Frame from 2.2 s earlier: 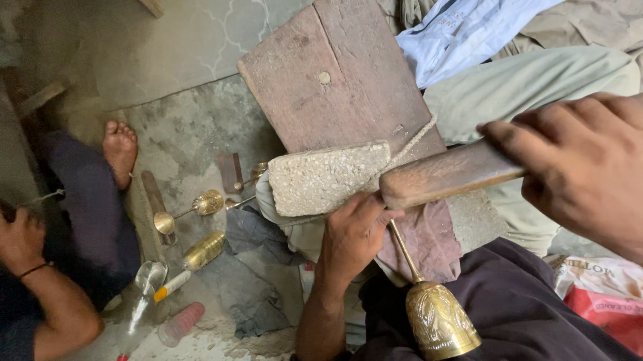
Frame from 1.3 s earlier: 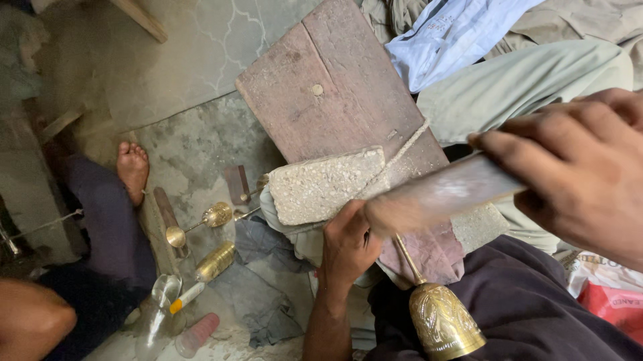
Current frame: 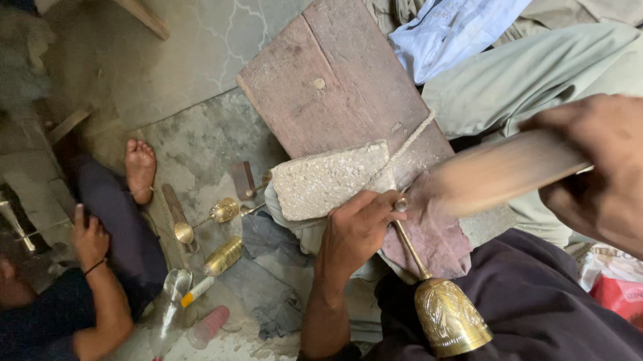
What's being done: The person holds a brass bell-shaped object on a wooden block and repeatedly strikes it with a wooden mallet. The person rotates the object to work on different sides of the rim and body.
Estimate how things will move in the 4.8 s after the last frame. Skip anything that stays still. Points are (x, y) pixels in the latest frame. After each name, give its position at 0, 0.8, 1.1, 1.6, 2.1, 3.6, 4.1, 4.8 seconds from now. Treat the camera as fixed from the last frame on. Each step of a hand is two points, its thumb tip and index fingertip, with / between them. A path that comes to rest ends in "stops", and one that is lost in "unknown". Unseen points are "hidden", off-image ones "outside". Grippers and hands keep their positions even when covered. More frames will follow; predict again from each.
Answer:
engraved brass goblet: (434, 289) (434, 289) (434, 289) (436, 134) (375, 191) (411, 217) (407, 212) (410, 219)
flat wooden mallet: (507, 170) (514, 140) (498, 265) stops
small metal chisel: (399, 206) (332, 217) (317, 223) (314, 225) (309, 223) (367, 219) (345, 162) (335, 90)
large speckled stone brick: (332, 180) (332, 180) (332, 180) (332, 180) (332, 180) (332, 180) (305, 149) (327, 146)
left hand: (390, 215)/(399, 199) (362, 215)/(347, 209) (335, 220)/(323, 215) (332, 226)/(313, 221) (322, 225)/(312, 225) (388, 224)/(373, 207) (351, 167)/(337, 159) (340, 98)/(329, 96)
right hand: (531, 168)/(525, 116) (525, 177)/(538, 137) (477, 256)/(449, 238) (412, 164)/(404, 153) (389, 193)/(383, 190) (421, 227)/(418, 222) (420, 227)/(416, 218) (422, 233)/(415, 221)

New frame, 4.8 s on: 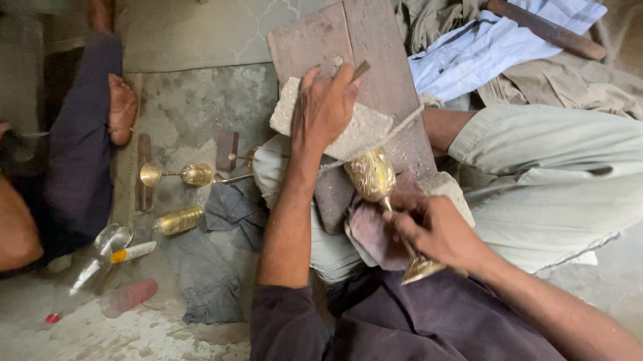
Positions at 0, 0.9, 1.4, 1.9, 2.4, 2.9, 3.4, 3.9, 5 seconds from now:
engraved brass goblet: (382, 195) (365, 212) (365, 221) (365, 207) (362, 199) (364, 199) (362, 193) (364, 196) (373, 192)
flat wooden mallet: (443, 269) (443, 269) (443, 269) (443, 269) (443, 269) (449, 252) (517, 170) (523, 130) (529, 127)
small metal chisel: (356, 74) hidden hidden (383, 312) (374, 300) (323, 199) (327, 173) (360, 168) (365, 181)
pale stone slab: (437, 204) (431, 234) (431, 226) (430, 217) (412, 197) stops
pink cloth rag: (378, 231) (378, 231) (378, 231) (393, 226) (367, 221) (380, 224) stops
left hand: (357, 82)/(349, 78) (374, 313)/(366, 277) (355, 289)/(357, 278) (378, 283)/(384, 275) (398, 287)/(386, 257) (334, 206)/(329, 198) (350, 183)/(331, 167) (371, 187)/(363, 163) (370, 195)/(364, 172)
right hand: (388, 215)/(385, 208) (426, 262)/(441, 213) (431, 232)/(445, 205) (457, 189)/(465, 182) (453, 160)/(454, 144) (438, 235)/(444, 201) (528, 230)/(545, 165) (528, 181)/(545, 155) (548, 167)/(522, 121)

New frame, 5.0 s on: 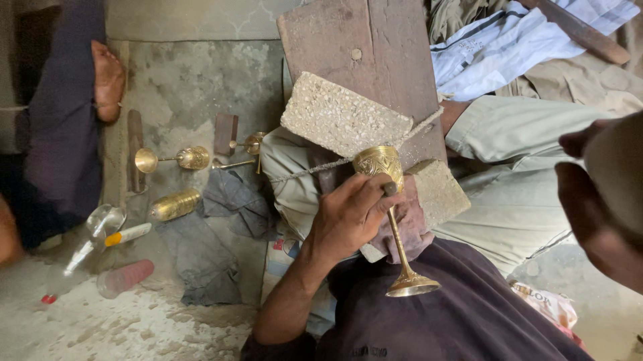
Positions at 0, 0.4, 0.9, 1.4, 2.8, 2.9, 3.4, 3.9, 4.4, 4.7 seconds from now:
flat wooden mallet: (618, 175) (492, 186) (471, 215) (358, 322) (542, 176) (607, 192) (637, 160) (530, 186) (585, 166) (511, 243)
small metal chisel: (388, 190) (397, 184) (391, 191) (337, 175) (406, 174) (412, 175) (412, 175) (393, 175) (375, 175) (385, 185)
left hand: (391, 203)/(389, 182) (394, 206)/(403, 182) (390, 199)/(389, 180) (350, 181)/(331, 161) (414, 196)/(416, 161) (414, 197)/(417, 162) (407, 198)/(412, 166) (403, 192)/(396, 173) (398, 193)/(385, 170) (399, 195)/(388, 177)
right hand: (587, 189)/(569, 140) (587, 195)/(571, 152) (601, 213)/(586, 176) (442, 292)/(444, 253) (589, 192)/(576, 142) (589, 190)/(601, 133) (590, 183)/(598, 140) (598, 183)/(590, 131) (636, 178)/(632, 156) (612, 182)/(612, 151)

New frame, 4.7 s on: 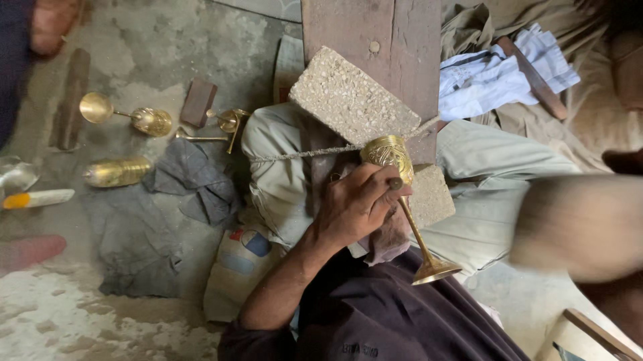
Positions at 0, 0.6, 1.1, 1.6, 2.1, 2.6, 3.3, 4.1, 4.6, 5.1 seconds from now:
engraved brass goblet: (398, 189) (398, 189) (398, 189) (398, 189) (398, 189) (404, 197) (409, 198) (403, 197) (399, 193) (384, 192)
flat wooden mallet: (583, 226) (606, 182) (525, 178) (569, 198) (559, 192) hidden hidden (505, 232) (606, 201) hidden
small metal chisel: (393, 183) (396, 182) (401, 182) (395, 185) (403, 191) (354, 146) (385, 154) (453, 175) (395, 165) (392, 169)
left hand: (402, 197)/(401, 175) (403, 197)/(401, 177) (408, 195)/(406, 177) (402, 193)/(405, 179) (396, 191)/(404, 178) (357, 159)/(349, 146) (386, 170)/(378, 149) (425, 182)/(460, 166) (411, 190)/(409, 159) (396, 190)/(394, 171)
right hand: (582, 212)/(584, 187) (597, 204)/(595, 169) (598, 209)/(594, 170) (603, 216)/(597, 172) (598, 231)/(609, 191) (457, 307)/(431, 279) (449, 289)/(445, 273) (504, 258)/(537, 219) (555, 242)/(587, 229) unknown

